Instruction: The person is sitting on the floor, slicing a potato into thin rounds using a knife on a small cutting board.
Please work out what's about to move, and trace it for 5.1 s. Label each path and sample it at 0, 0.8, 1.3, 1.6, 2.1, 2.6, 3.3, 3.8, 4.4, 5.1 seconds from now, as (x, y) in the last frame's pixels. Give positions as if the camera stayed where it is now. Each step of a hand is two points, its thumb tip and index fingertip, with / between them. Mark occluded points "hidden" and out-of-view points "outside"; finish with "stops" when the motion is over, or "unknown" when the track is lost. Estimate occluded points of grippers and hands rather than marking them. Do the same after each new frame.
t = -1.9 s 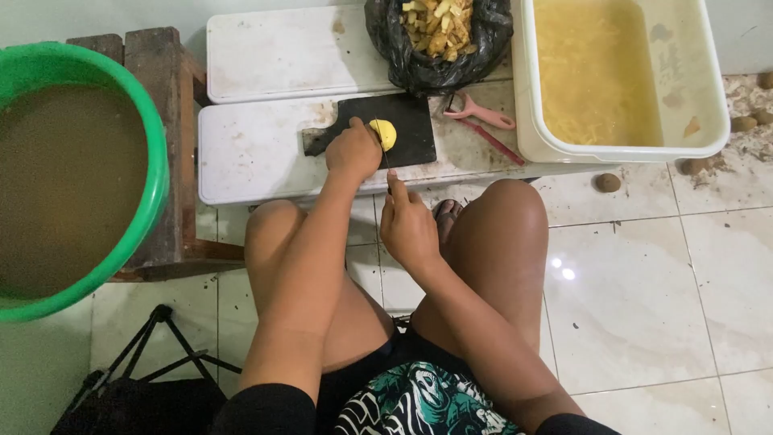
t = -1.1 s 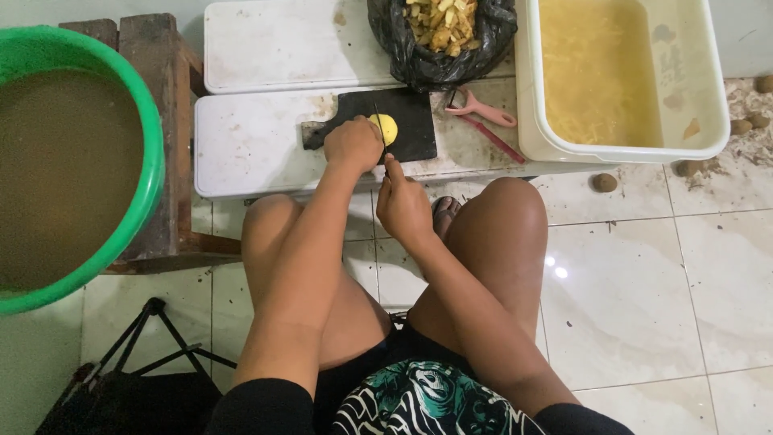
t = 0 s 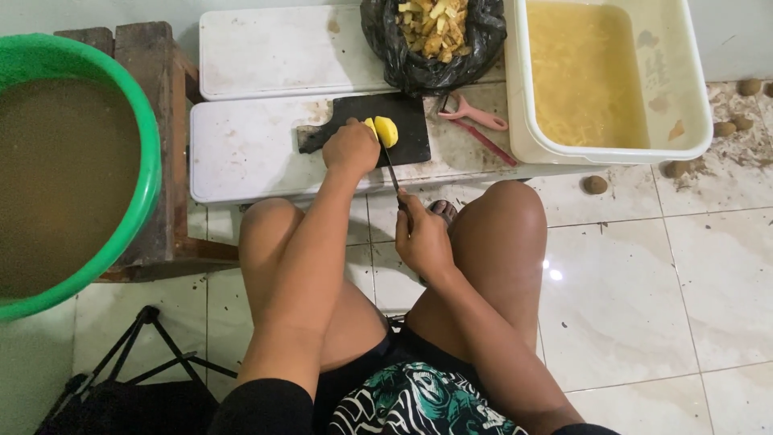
knife with wooden handle: (391, 173) (395, 161) (391, 160) (382, 156) (375, 159) (373, 162) (370, 153) (381, 176) (432, 144) (427, 153)
peeled potato half: (386, 132) (386, 132) (386, 132) (386, 132) (386, 132) (386, 132) (386, 132) (386, 132) (400, 120) (394, 127)
left hand: (364, 129)/(354, 137) (364, 133)/(372, 112) (357, 138)/(359, 123) (354, 135)/(351, 125) (355, 133)/(353, 123) (354, 133)/(350, 125) (356, 131)/(352, 124) (357, 134)/(355, 125) (395, 120)/(386, 106) (394, 124)/(391, 111)
right hand: (403, 213)/(398, 196) (404, 194)/(402, 175) (396, 193)/(395, 172) (384, 187)/(385, 166) (385, 188)/(380, 167) (381, 190)/(376, 169) (379, 182)/(373, 163) (394, 217)/(390, 196) (437, 184)/(434, 160) (432, 191)/(431, 170)

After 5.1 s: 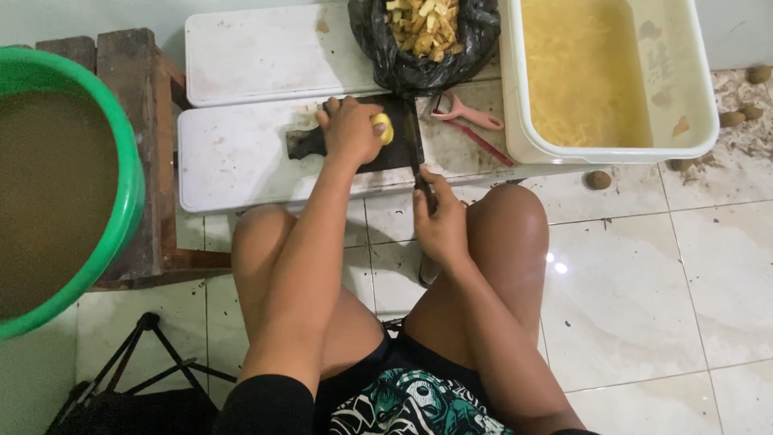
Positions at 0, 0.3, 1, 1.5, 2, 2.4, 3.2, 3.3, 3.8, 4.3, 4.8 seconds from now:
knife with wooden handle: (417, 155) (401, 163) (393, 157) (391, 155) (390, 161) (408, 181) (414, 154) (407, 152) (411, 154) stops
peeled potato half: (383, 128) (380, 128) (384, 127) (381, 128) (382, 125) (386, 126) (381, 116) (377, 108) (389, 109) (531, 65) (541, 83)
left hand: (385, 124)/(381, 111) (373, 132)/(371, 116) (372, 134)/(370, 121) (369, 135)/(369, 125) (373, 132)/(370, 121) (372, 122)/(365, 114) (384, 126)/(371, 106) (380, 118)/(366, 98) (386, 116)/(378, 105) (391, 99)/(388, 88) (349, 131)/(339, 116)
right hand: (423, 193)/(421, 172) (407, 197)/(407, 174) (399, 194)/(395, 170) (397, 188)/(392, 167) (396, 198)/(393, 175) (415, 214)/(414, 192) (416, 195)/(422, 167) (412, 186)/(419, 163) (382, 156)/(398, 112) (523, 75)/(539, 48) (570, 64)/(578, 45)

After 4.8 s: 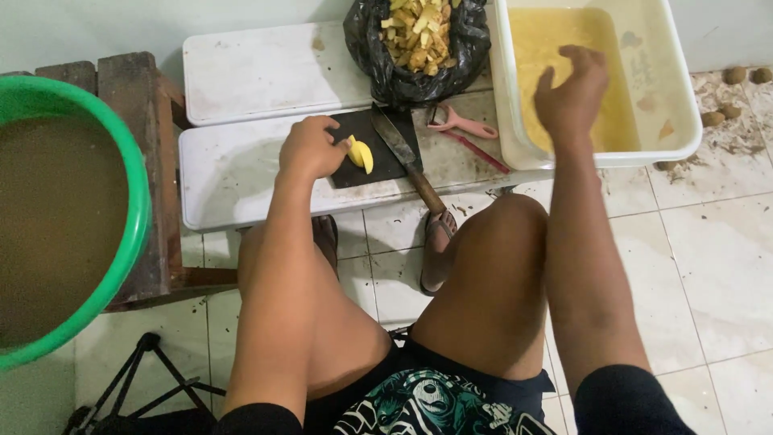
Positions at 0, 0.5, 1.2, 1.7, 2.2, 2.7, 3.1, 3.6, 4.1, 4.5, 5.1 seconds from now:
knife with wooden handle: (409, 164) (401, 159) (418, 121) (418, 126) (395, 148) (365, 174) (356, 173) (355, 172) (355, 171) (359, 180) (360, 182)
peeled potato half: (528, 94) (537, 108) stops
peeled potato wedge: (365, 156) (362, 158) (377, 144) (389, 133) (385, 127) stops
left hand: (345, 145)/(335, 131) (355, 166)/(350, 137) (363, 167)/(367, 143) (385, 147)/(376, 106) (332, 136)/(328, 121) (337, 148)/(335, 142) (334, 146)/(336, 162) (334, 148)/(337, 158) (335, 148)/(337, 159) (334, 145)/(335, 159) (338, 148)/(340, 153)
right hand: (554, 74)/(561, 56) (401, 189)/(419, 162) (433, 156)/(431, 137) (432, 157)/(431, 139) (410, 174)/(407, 160) (370, 209)/(371, 184) (366, 205)/(362, 179) (366, 207)/(360, 181) (365, 204)/(361, 178) (367, 216)/(363, 190) (369, 223)/(366, 196)

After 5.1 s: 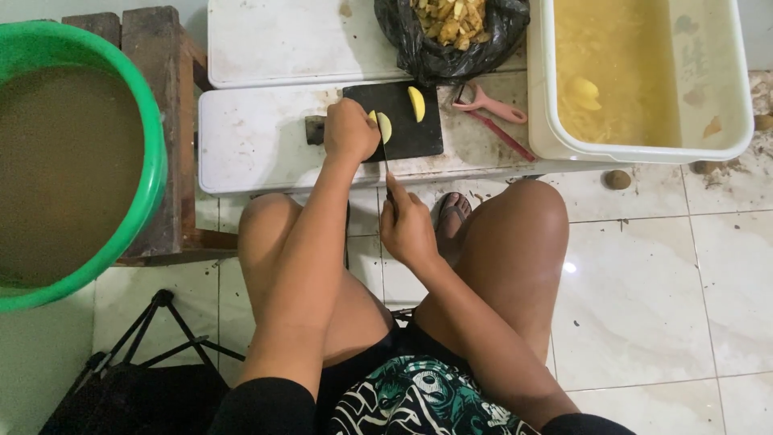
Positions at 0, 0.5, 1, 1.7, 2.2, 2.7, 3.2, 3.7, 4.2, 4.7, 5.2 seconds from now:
knife with wooden handle: (385, 161) (398, 164) (384, 162) (382, 158) (381, 157) (380, 155) (391, 175) (388, 162) (407, 160) (383, 160) (384, 160)
left hand: (365, 124)/(366, 128) (362, 126)/(364, 132) (363, 125)/(363, 129) (362, 121)/(365, 132) (365, 121)/(364, 134) (367, 124)/(363, 128) (366, 126)/(364, 127) (364, 126)/(364, 128) (368, 126)/(373, 111) (363, 131)/(362, 125) (361, 131)/(363, 126)
right hand: (391, 204)/(390, 175) (401, 201)/(400, 173) (390, 199)/(387, 171) (387, 198)/(385, 171) (386, 197)/(385, 168) (385, 194)/(385, 166) (396, 218)/(396, 191) (392, 203)/(391, 175) (410, 200)/(411, 168) (390, 199)/(390, 170) (390, 197)/(390, 168)

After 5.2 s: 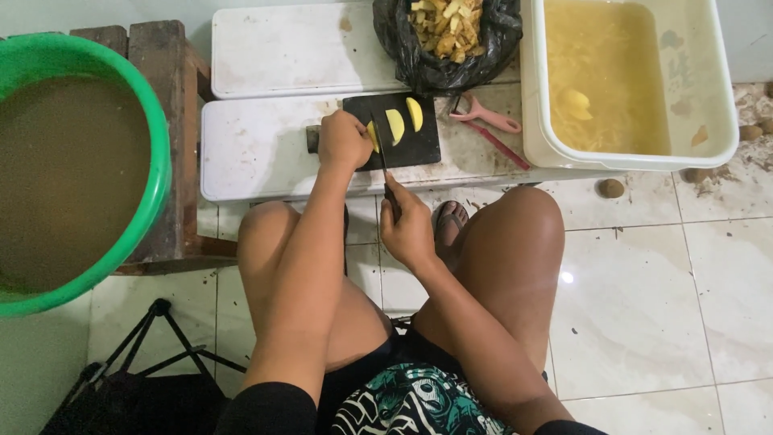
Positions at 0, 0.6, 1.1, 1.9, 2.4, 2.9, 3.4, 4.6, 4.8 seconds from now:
knife with wooden handle: (384, 166) (382, 165) (381, 166) (380, 165) (379, 165) (379, 162) (386, 181) (381, 170) (381, 171)
right hand: (390, 202)/(390, 173) (386, 204)/(385, 175) (387, 205)/(385, 176) (386, 205)/(383, 177) (385, 202)/(383, 176) (384, 197)/(383, 172) (394, 225)/(392, 197) (388, 209)/(385, 182) (386, 210)/(384, 182)

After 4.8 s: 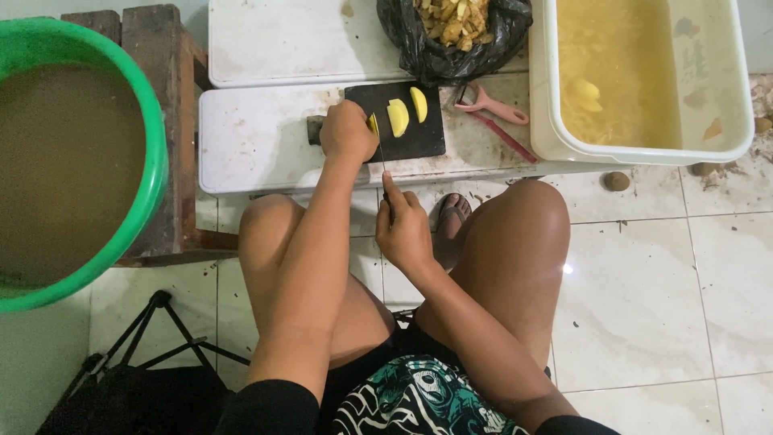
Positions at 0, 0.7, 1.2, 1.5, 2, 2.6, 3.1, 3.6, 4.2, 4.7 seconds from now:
knife with wooden handle: (383, 163) (382, 161) (388, 172) (401, 172) (410, 175) (417, 169) (421, 160) stops
peeled potato: (372, 124) (373, 123) (372, 123) (374, 126) (381, 132) (381, 132) (381, 132) (380, 134) (378, 136) (378, 143)
left hand: (367, 136)/(362, 121) (367, 134)/(363, 125) (369, 134)/(363, 127) (368, 139)/(367, 127) (372, 140)/(380, 118) (392, 120)/(389, 117) (397, 108)/(396, 111) (382, 118)/(384, 120) (373, 143)/(371, 132) (377, 142)/(373, 140)
right hand: (388, 204)/(386, 175) (387, 200)/(387, 171) (393, 211)/(391, 185) (406, 211)/(405, 184) (426, 192)/(421, 170) (433, 184)/(427, 162) (439, 184)/(431, 158) stops

